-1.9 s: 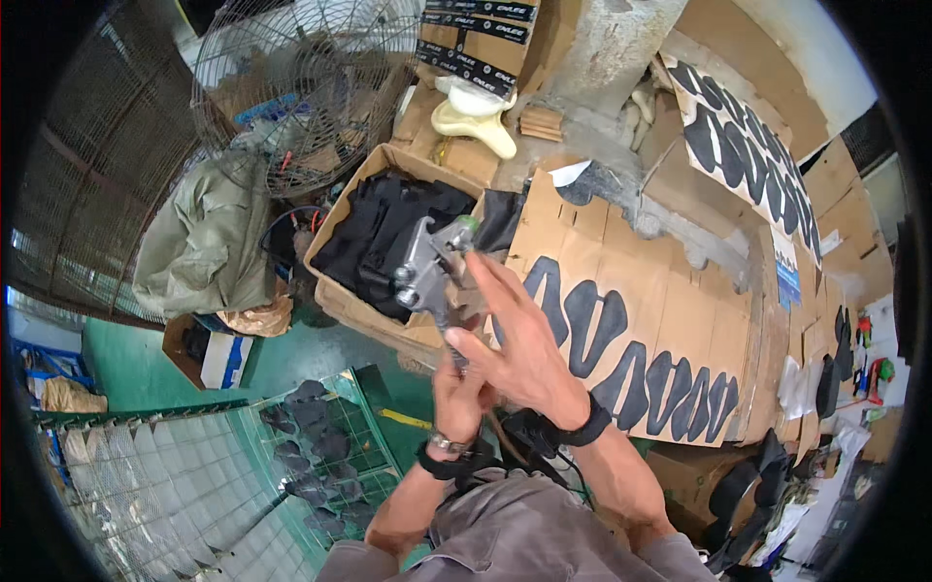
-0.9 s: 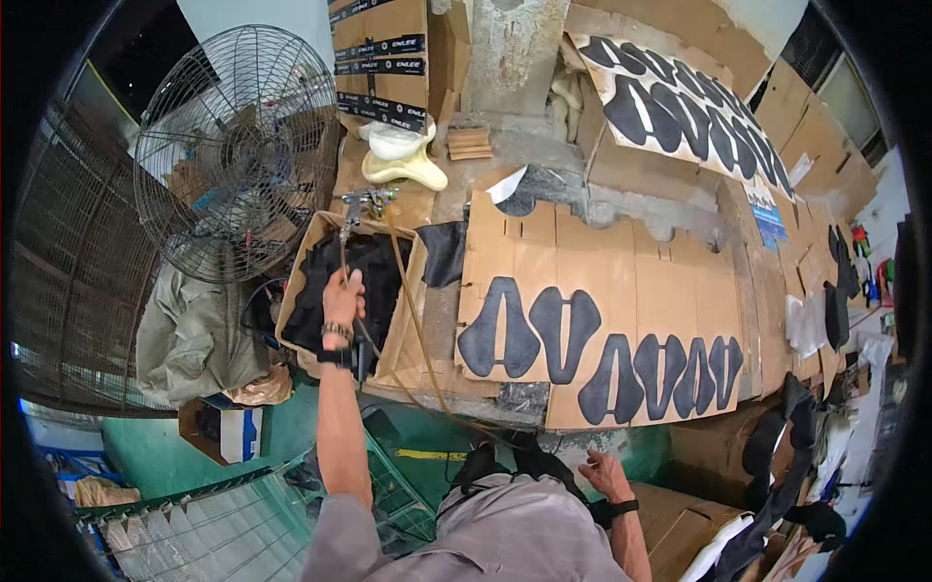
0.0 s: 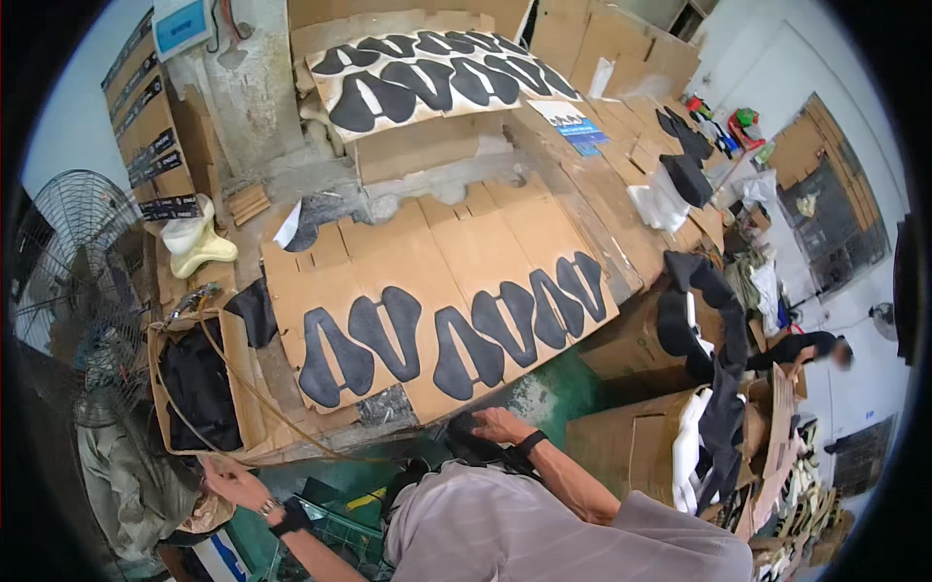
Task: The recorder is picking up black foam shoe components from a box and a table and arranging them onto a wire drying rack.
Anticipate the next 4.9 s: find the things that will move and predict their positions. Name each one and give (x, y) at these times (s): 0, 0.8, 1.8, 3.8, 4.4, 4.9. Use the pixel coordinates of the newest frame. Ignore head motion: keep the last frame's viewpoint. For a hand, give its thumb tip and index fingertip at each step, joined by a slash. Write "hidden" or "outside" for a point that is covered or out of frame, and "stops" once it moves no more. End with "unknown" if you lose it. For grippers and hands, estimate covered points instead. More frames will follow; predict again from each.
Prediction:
left hand: (221, 458)/(203, 456) (374, 481)/(363, 475) (205, 374)/(189, 366) (419, 339)/(436, 343) (433, 335)/(428, 327) (445, 350)/(436, 338)
right hand: (474, 431)/(476, 424) (530, 374)/(526, 374) (521, 420)/(526, 423) (454, 326)/(448, 311) (479, 314)/(468, 302) (477, 335)/(461, 325)

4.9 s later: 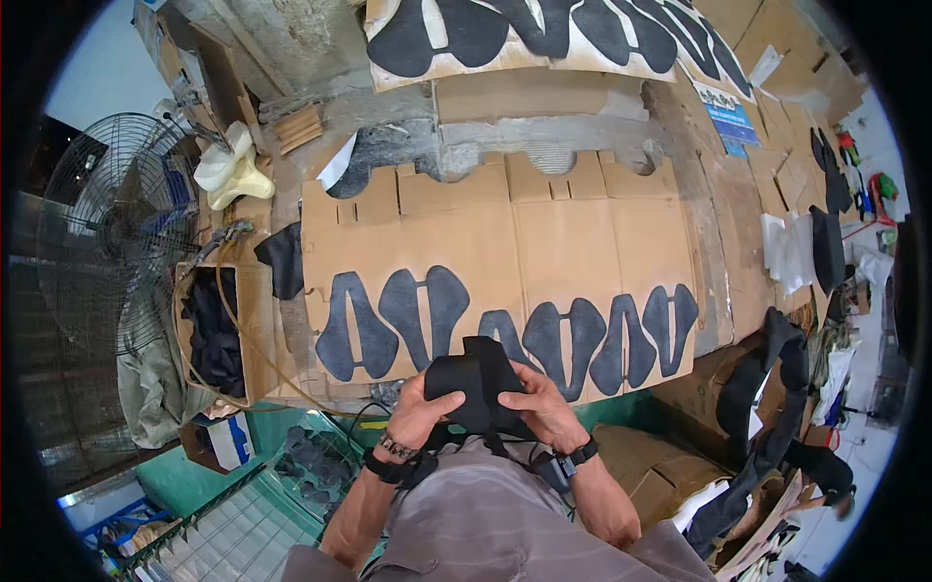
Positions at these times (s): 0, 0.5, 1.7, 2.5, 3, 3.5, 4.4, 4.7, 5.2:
black fabric piece: (473, 386) (484, 388) (535, 409) (528, 434) (578, 363) (607, 303) (579, 321) (534, 359) (508, 393)
left hand: (460, 395)/(460, 368) (473, 419)/(475, 388) (534, 424)/(521, 411) (489, 440)/(484, 426) (518, 358)/(513, 347) (571, 299)/(558, 292) (542, 359)/(528, 357) (471, 390)/(467, 386) (371, 459)/(396, 454)
right hand: (502, 396)/(496, 363) (518, 377)/(505, 364) (541, 424)/(538, 394) (562, 453)/(566, 443) (620, 368)/(622, 360) (646, 307)/(647, 302) (621, 273)/(617, 270) (594, 291)/(592, 284) (537, 377)/(535, 364)

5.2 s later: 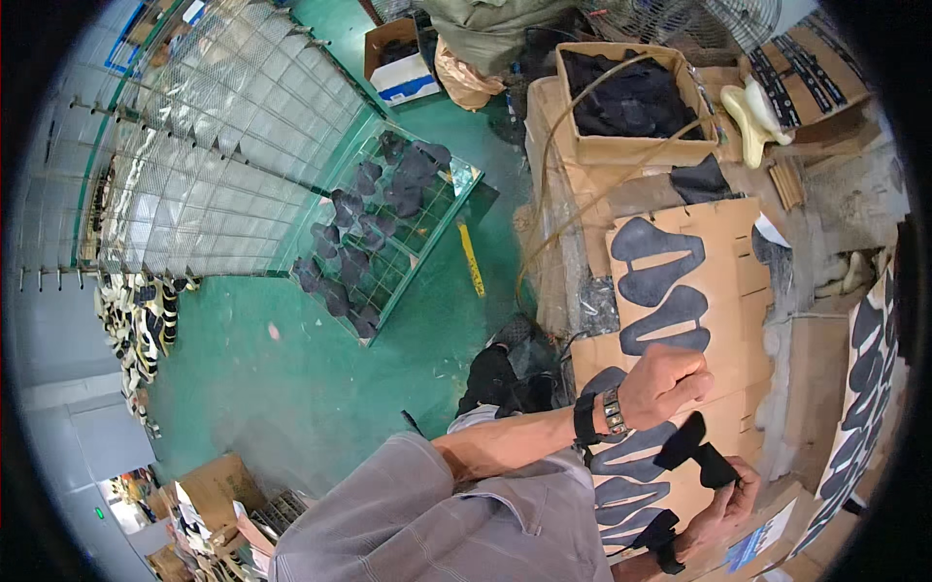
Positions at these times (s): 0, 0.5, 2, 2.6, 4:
black fabric piece: (698, 451) (670, 434) (686, 459) (669, 427) (674, 445)
left hand: (709, 378)/(690, 389) (700, 366)/(681, 375) (701, 509)/(750, 427) (705, 495)/(752, 427) (664, 352)/(710, 400)
right hand: (730, 474)/(730, 468) (704, 454)/(702, 453) (734, 433)/(741, 413) (737, 433)/(738, 412) (714, 405)/(710, 400)

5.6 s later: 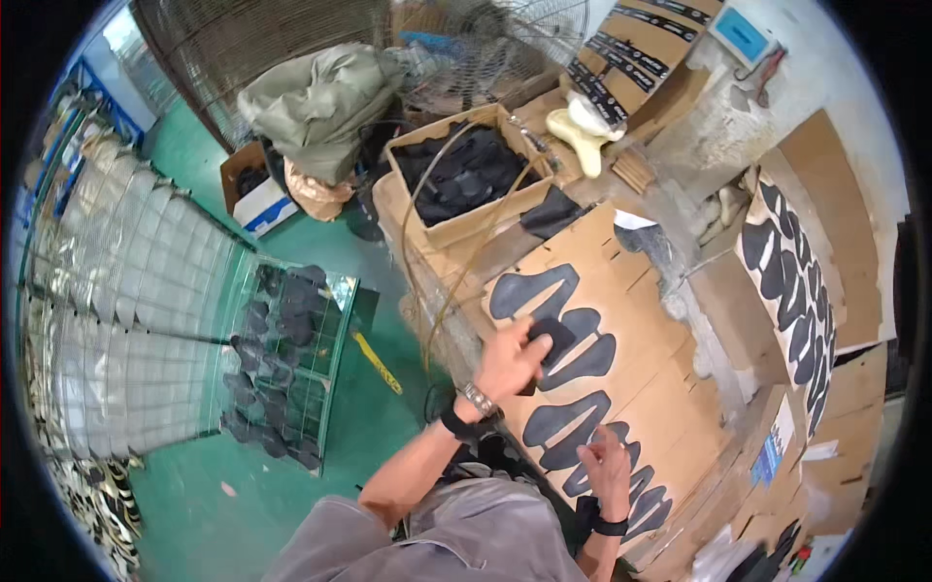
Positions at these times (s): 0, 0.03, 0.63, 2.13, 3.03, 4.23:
dark slotted foam piece: (651, 514) (651, 514) (651, 514) (637, 507) (682, 553) (261, 407)
left hand: (550, 339)/(543, 342) (547, 326)/(540, 330) (432, 246)/(423, 232) (375, 462)/(378, 454) (346, 452)/(346, 445) (278, 403)/(295, 397)
right hand: (585, 449)/(602, 426) (583, 452)/(600, 429) (559, 484)/(575, 475) (645, 504)/(653, 499) (691, 562)/(696, 545) (290, 408)/(294, 398)

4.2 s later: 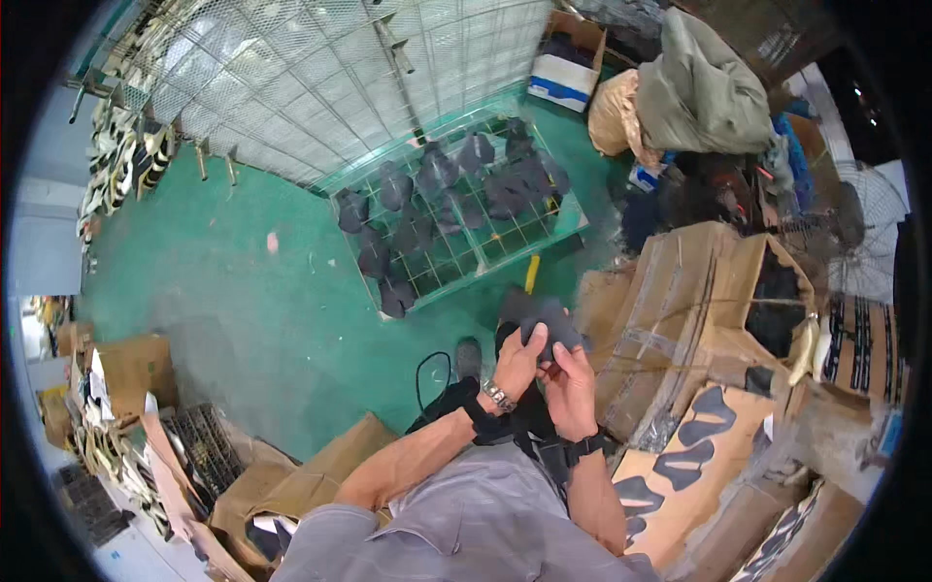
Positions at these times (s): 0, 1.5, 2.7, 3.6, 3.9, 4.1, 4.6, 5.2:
dark slotted foam piece: (548, 329) (438, 285) (437, 275) stops
left hand: (543, 326)/(554, 329) (415, 295)/(412, 291) (450, 325)/(452, 328) (415, 373)/(416, 373) (442, 388)/(443, 384) (459, 386)/(459, 382) (463, 391)/(461, 386) (469, 365)/(470, 366)
right hand: (560, 347)/(560, 335) (458, 284)/(457, 283) (515, 315)/(514, 312) (598, 450)/(600, 443) (624, 508)/(627, 505) (617, 541)/(618, 540) (580, 550)/(586, 549) (591, 562)/(592, 562)

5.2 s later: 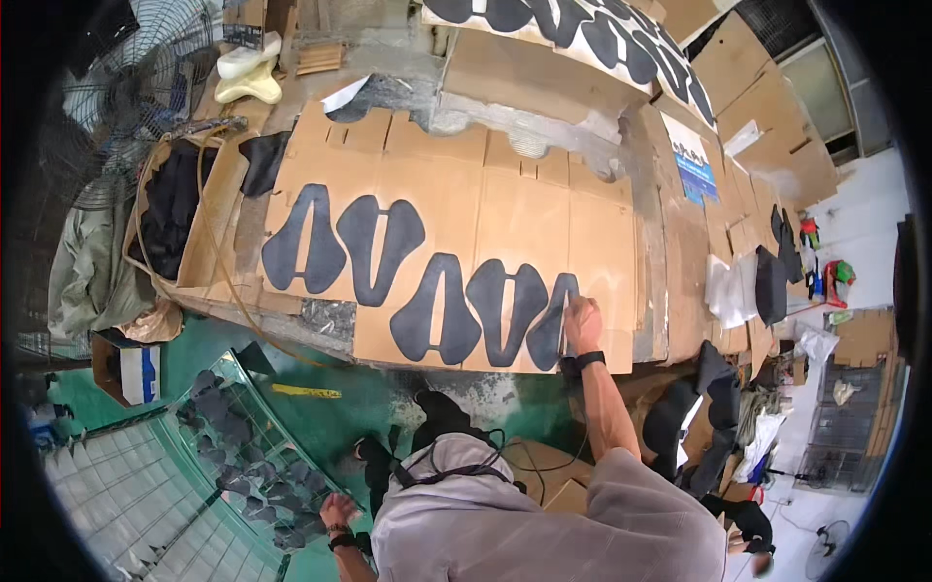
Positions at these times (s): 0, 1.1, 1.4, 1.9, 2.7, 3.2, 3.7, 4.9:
dark slotted foam piece: (553, 323) (562, 340) (468, 404) (239, 498) (260, 479) (270, 470) (268, 461) (272, 443)
left hand: (333, 493)/(338, 488) (362, 491)/(365, 486) (352, 486)/(352, 481) (277, 489)/(291, 469) (262, 505)/(261, 497) (262, 477)/(263, 470) (278, 473)/(280, 473) (297, 438)/(302, 434)
right hand: (569, 308)/(572, 303) (565, 331)/(568, 326) (477, 398)/(484, 390) (236, 508)/(236, 496) (234, 451)/(241, 452) (257, 450)/(273, 453) (254, 453)/(254, 445) (276, 411)/(276, 407)

